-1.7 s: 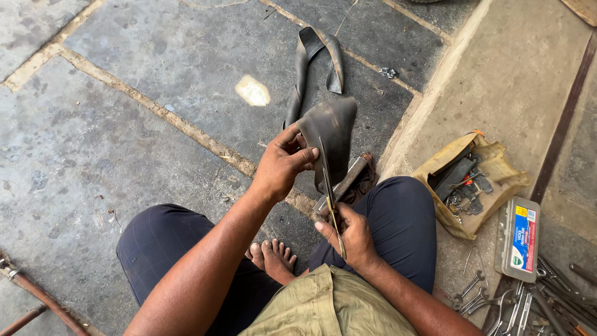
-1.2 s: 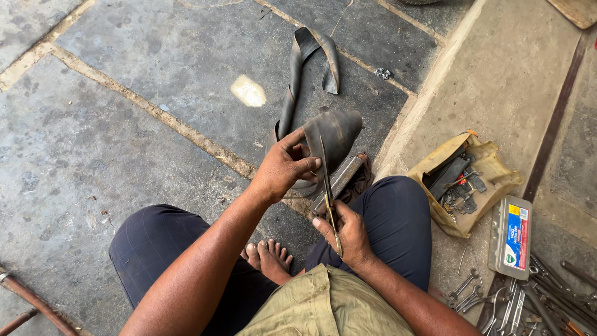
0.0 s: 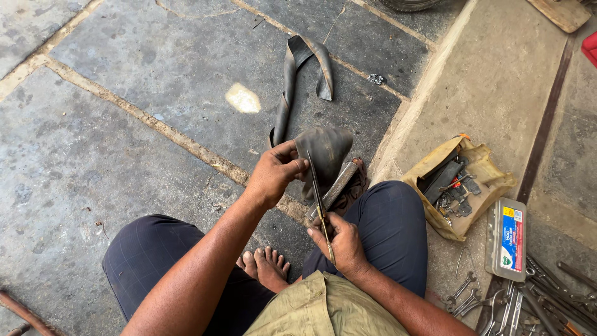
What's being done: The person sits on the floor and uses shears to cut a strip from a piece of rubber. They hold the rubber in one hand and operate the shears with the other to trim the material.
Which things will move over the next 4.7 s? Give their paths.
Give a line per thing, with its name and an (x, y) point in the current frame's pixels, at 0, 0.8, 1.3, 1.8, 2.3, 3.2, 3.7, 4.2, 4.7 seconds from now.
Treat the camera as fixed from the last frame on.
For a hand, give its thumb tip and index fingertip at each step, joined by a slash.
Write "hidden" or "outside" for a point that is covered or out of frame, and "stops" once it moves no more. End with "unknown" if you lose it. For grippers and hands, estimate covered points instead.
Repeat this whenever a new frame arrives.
black rubber inner tube piece: (325, 155) (330, 161) (321, 154) (323, 155) (317, 145) (322, 154) (319, 152) stops
left hand: (308, 163)/(311, 143) (311, 173)/(311, 143) (305, 163)/(310, 144) (307, 167)/(311, 145) (303, 170)/(306, 141) (308, 171)/(309, 145) (301, 166)/(306, 149) (306, 178)/(306, 146) (301, 165)/(305, 153)

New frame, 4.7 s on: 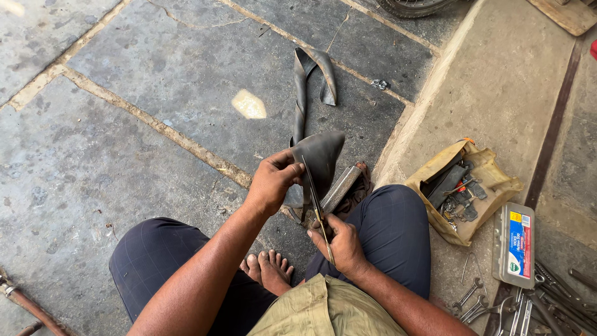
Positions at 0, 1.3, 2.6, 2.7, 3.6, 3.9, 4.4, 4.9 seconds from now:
left hand: (304, 168)/(308, 156) (302, 164)/(306, 152) (303, 168)/(301, 140) (302, 165)/(303, 142) (310, 177)/(309, 146) (308, 173)/(310, 147) (308, 174)/(315, 145) (297, 162)/(304, 155)
right hand: (310, 233)/(314, 226) (311, 232)/(314, 226) (313, 231)/(317, 224) (312, 231)/(316, 224) (311, 230)/(318, 223) (314, 228)/(319, 225) (315, 235)/(330, 232) (319, 238)/(333, 234)

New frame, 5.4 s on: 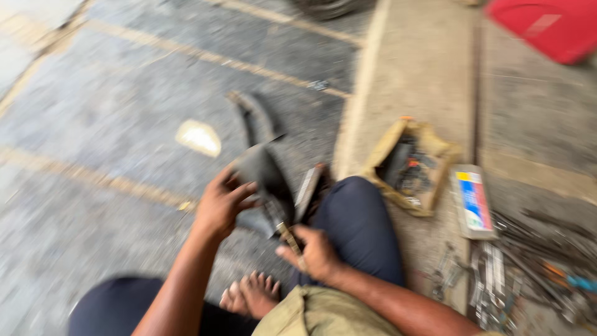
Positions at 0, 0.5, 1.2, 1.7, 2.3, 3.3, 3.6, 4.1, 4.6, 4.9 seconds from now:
brass-handled metal shears: (282, 229) (282, 223) (284, 225) (283, 219) (297, 213) (291, 214) (284, 204) stops
black rubber inner tube piece: (264, 175) (274, 181) (274, 183) (276, 175) (287, 160) (279, 162) (261, 143) (261, 155) (272, 159) (264, 153)
left hand: (249, 184)/(242, 165) (258, 187)/(261, 171) (257, 185)/(260, 171) (263, 188)/(259, 159) (276, 178)/(270, 143) (263, 172)/(265, 159) (247, 160)/(243, 140) (244, 166)/(242, 127) (252, 167)/(252, 142) (250, 159)/(247, 136)
right hand: (279, 251)/(288, 240) (277, 246)/(283, 237) (281, 246)/(286, 242) (279, 241)/(285, 236) (290, 236)/(298, 228) (287, 234)/(299, 227) (285, 229)/(295, 221) (283, 232)/(297, 225) (287, 233)/(304, 230) (286, 233)/(298, 227)

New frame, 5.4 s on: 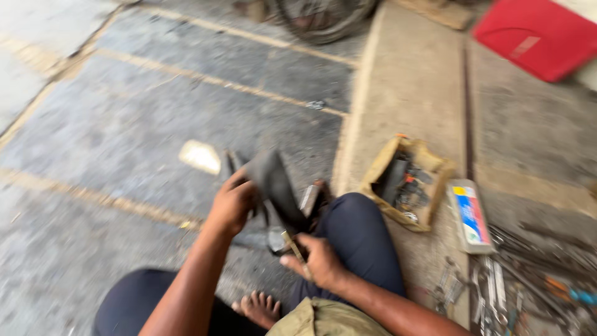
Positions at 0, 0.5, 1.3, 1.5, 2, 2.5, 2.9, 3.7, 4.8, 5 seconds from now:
brass-handled metal shears: (287, 238) (288, 232) (289, 228) (290, 228) (288, 228) (288, 223) (281, 217) (279, 219) (276, 229) (276, 228)
black rubber inner tube piece: (273, 184) (273, 179) (281, 185) (280, 185) (280, 184) (281, 179) (251, 174) (273, 179) (270, 186) (271, 187)
left hand: (256, 185)/(259, 171) (263, 185)/(264, 169) (263, 185)/(267, 176) (264, 184)/(267, 176) (263, 184)/(265, 169) (267, 184)/(265, 160) (255, 179)/(255, 171) (256, 189)/(250, 161) (252, 192)/(249, 166) (254, 195)/(249, 168)
right hand: (282, 260)/(290, 249) (283, 255)/(288, 247) (282, 252)/(288, 241) (283, 251)/(289, 242) (285, 251)/(290, 245) (285, 243)/(290, 239) (277, 240)/(285, 233) (272, 246)/(278, 236) (271, 253)/(276, 246) (272, 252)/(277, 245)

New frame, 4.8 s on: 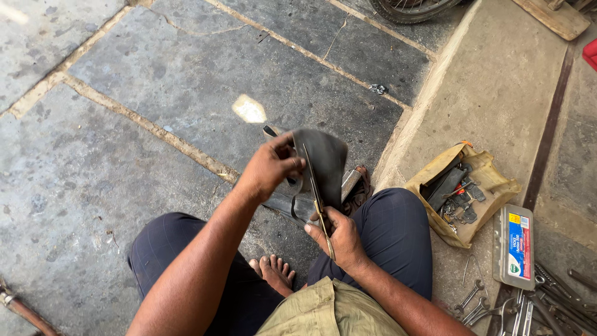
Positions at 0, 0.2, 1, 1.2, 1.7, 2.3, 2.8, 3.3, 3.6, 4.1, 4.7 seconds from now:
brass-handled metal shears: (316, 203) (316, 203) (315, 204) (312, 204) (311, 205) (319, 199) (314, 205) (309, 196) (305, 201) stops
black rubber inner tube piece: (322, 160) (323, 161) (317, 157) (315, 158) (312, 151) (317, 151) (313, 158) (311, 158) (306, 159) (307, 161) (307, 155)
left hand: (303, 161)/(305, 134) (304, 165)/(305, 136) (301, 164)/(300, 134) (296, 152)/(299, 133) (297, 161)/(291, 127) (297, 154)/(301, 138) (289, 154)/(291, 143) (291, 160)/(291, 139) (280, 154)/(284, 142) (283, 155)/(288, 142) (286, 156)/(289, 134)
right hand: (306, 226)/(312, 220) (307, 225)/(312, 220) (307, 223)/(313, 221) (306, 223)/(311, 219) (302, 223)/(309, 217) (313, 224)/(323, 217) (311, 231)/(314, 225) (305, 229)/(311, 222) (301, 230)/(309, 220) (294, 231)/(301, 220) (297, 227)/(302, 220)

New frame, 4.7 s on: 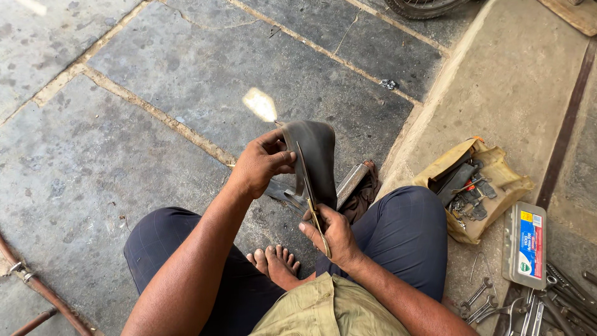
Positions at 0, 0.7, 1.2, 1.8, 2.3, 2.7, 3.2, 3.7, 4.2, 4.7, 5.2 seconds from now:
left hand: (292, 153)/(295, 131) (301, 164)/(300, 136) (297, 158)/(300, 142) (294, 156)/(298, 142) (297, 160)/(297, 140) (298, 166)/(298, 142) (297, 162)/(298, 146) (296, 163)/(296, 146) (298, 167)/(298, 145) (298, 169)/(299, 150) (293, 162)/(296, 151)

